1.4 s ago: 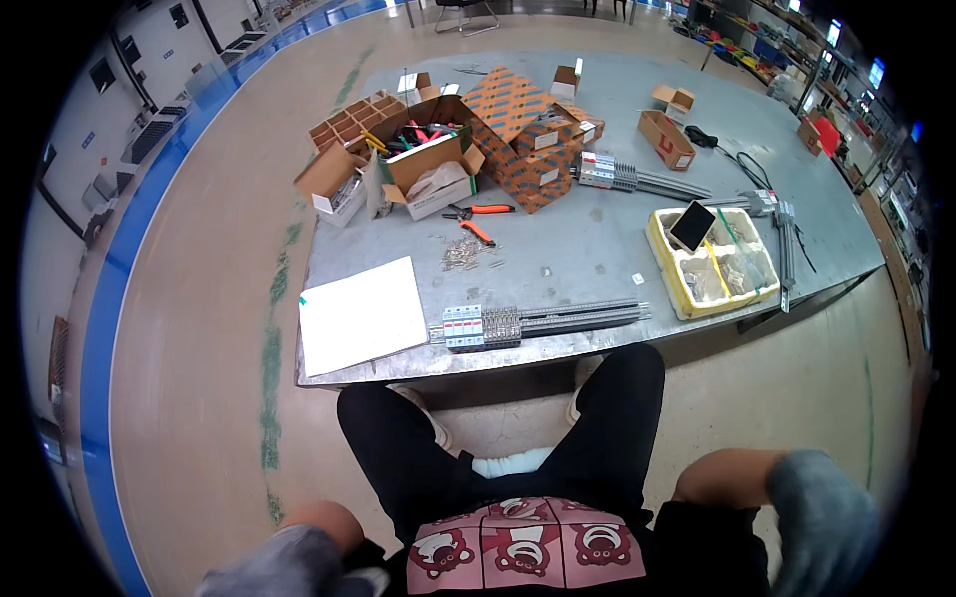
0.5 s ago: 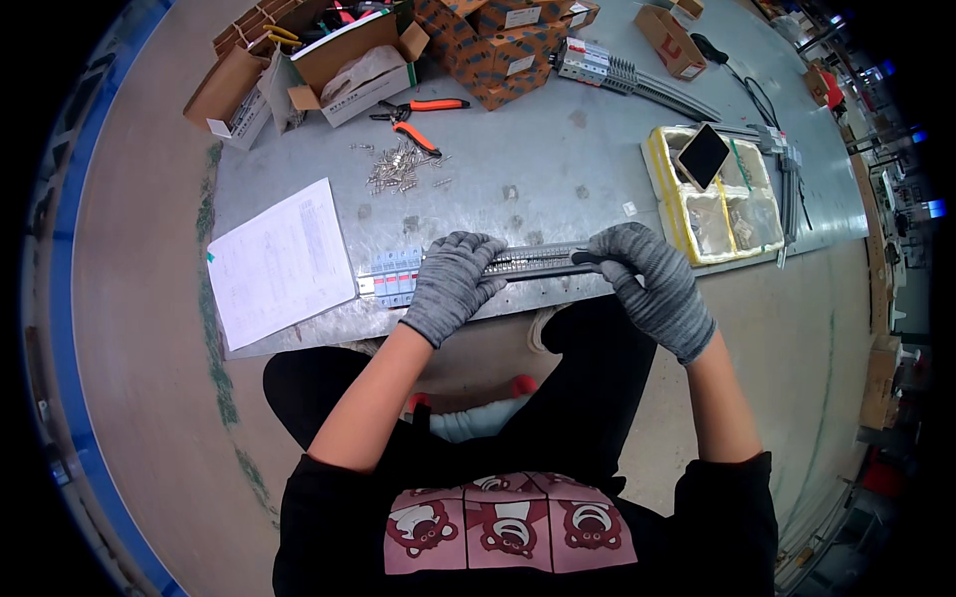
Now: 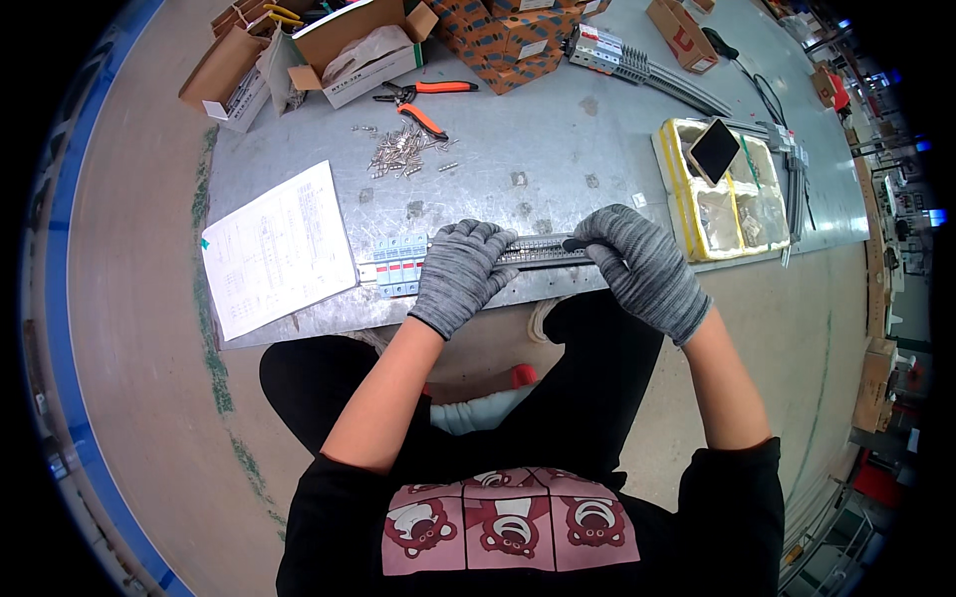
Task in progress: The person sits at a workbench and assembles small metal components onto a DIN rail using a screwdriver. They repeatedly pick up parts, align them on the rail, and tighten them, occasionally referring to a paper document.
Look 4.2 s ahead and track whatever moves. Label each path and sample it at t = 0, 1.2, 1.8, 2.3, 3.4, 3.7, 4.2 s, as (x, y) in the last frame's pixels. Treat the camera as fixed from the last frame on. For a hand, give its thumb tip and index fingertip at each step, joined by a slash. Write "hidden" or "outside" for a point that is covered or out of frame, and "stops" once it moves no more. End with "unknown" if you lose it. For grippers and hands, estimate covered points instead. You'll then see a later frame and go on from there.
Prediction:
black-handled screwdriver: (571, 243) (563, 238) (558, 234) stops
right hand: (597, 247)/(587, 238) (563, 240)/(558, 218) (582, 234)/(568, 224) (575, 236)/(566, 228) (557, 236)/(547, 207) (562, 234)/(547, 201) (555, 237)/(531, 196)

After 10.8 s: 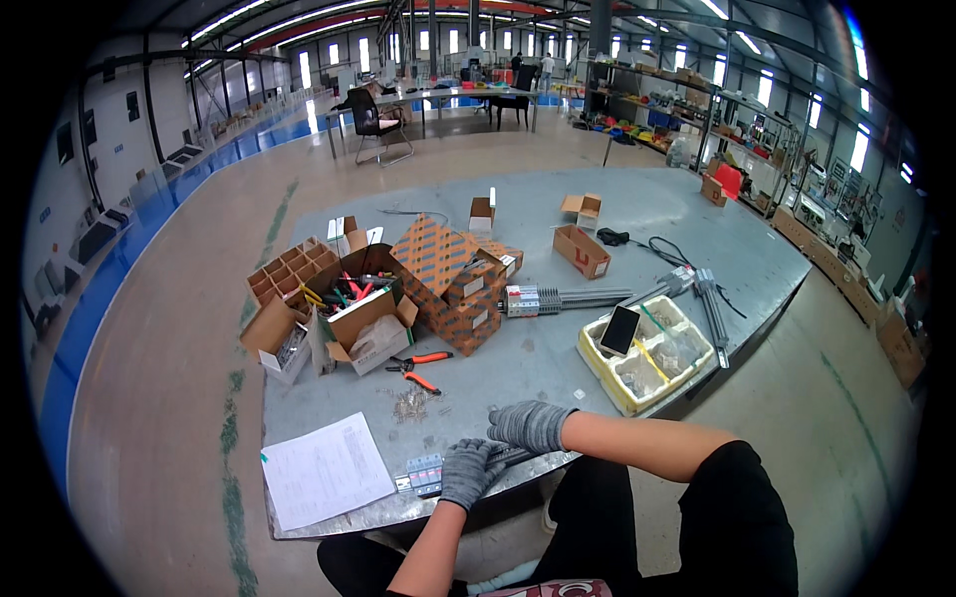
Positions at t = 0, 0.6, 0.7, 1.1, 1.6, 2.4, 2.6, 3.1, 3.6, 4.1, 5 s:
right hand: (508, 437)/(501, 431) (513, 437)/(507, 426) (514, 437)/(507, 427) (521, 436)/(511, 428) (516, 433)/(512, 424) (518, 431)/(507, 418) (520, 431)/(507, 417) (524, 432)/(517, 419) (535, 432)/(527, 425) (529, 433)/(521, 429) (529, 429)/(519, 428)

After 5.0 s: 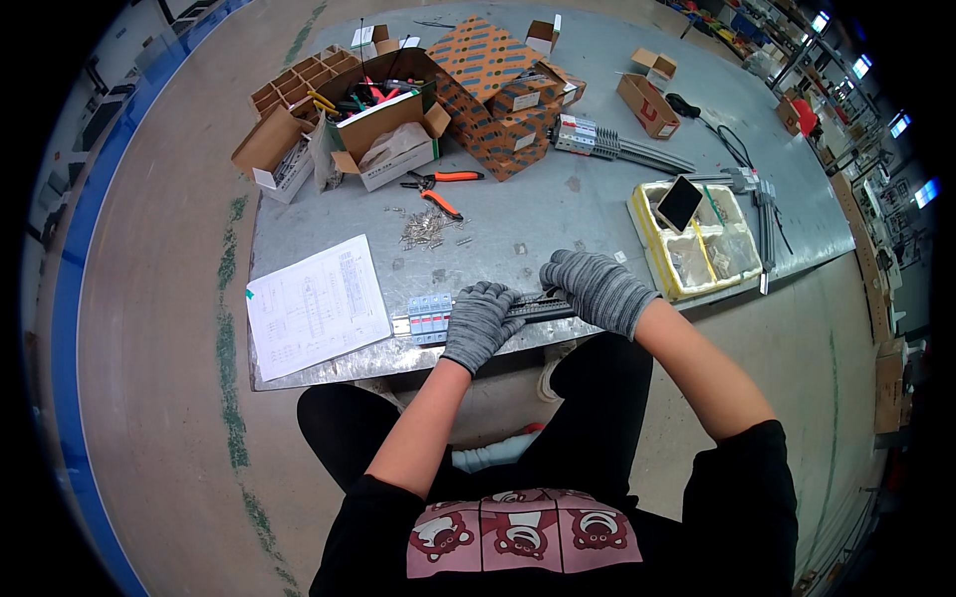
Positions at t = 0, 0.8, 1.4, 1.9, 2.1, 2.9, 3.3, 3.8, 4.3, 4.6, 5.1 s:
left hand: (521, 324)/(512, 295) (520, 324)/(508, 295) (522, 316)/(511, 289) (536, 313)/(526, 291) (535, 311)/(524, 288) (520, 312)/(511, 294) (524, 321)/(515, 293) stops
right hand: (562, 288)/(551, 284) (545, 293)/(534, 274) (530, 286)/(522, 259) (562, 275)/(549, 261) (566, 273)/(541, 247) (545, 285)/(525, 260) (548, 292)/(532, 266) (552, 291)/(534, 263) (549, 292)/(537, 265) (556, 287)/(544, 259) (558, 291)/(533, 258)

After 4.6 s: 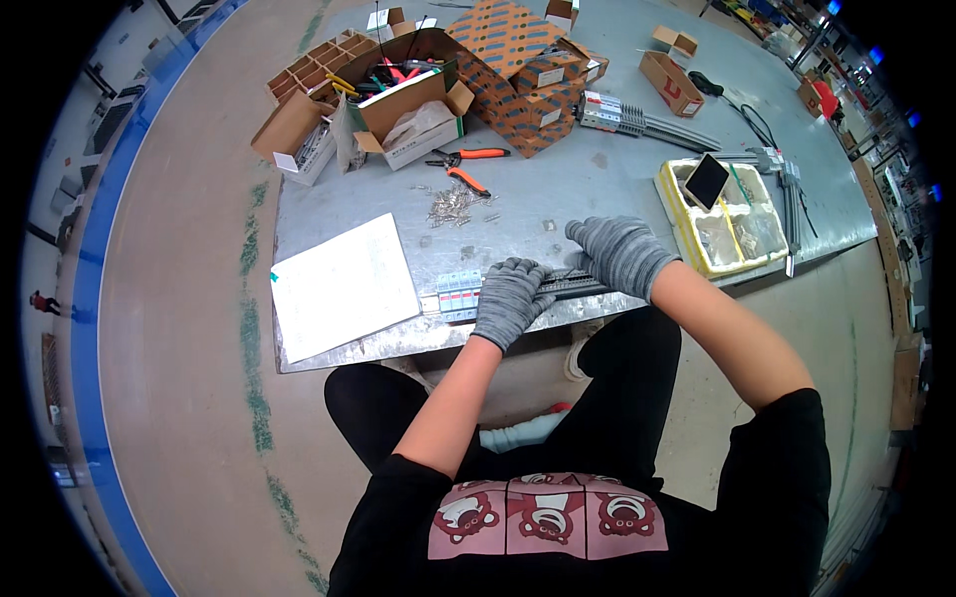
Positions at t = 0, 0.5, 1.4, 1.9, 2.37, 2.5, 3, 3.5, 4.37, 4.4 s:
right hand: (585, 263)/(572, 235) (586, 267)/(561, 234) (577, 267)/(557, 247) (580, 269)/(557, 241) (575, 264)/(555, 242) (577, 264)/(559, 238) (570, 263)/(562, 246) (585, 266)/(590, 252) (595, 268)/(583, 262) (596, 267)/(583, 262)

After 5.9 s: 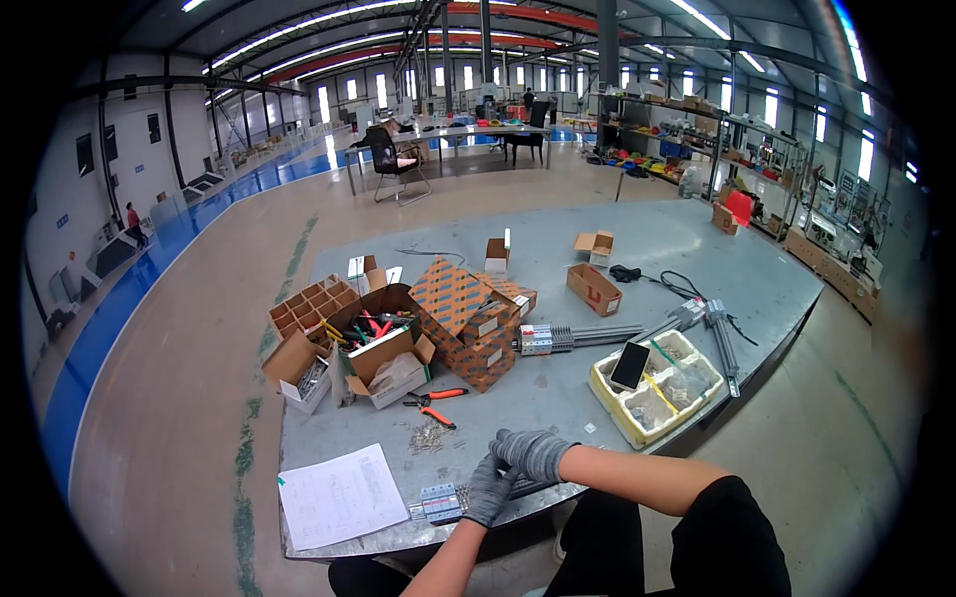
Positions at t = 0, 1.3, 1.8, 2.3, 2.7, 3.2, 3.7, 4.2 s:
left hand: (517, 472)/(504, 457) (504, 476)/(485, 440) (514, 476)/(491, 439) (517, 477)/(490, 435) (519, 476)/(492, 435) (522, 476)/(490, 433) (517, 476)/(492, 436) (524, 476)/(494, 428)

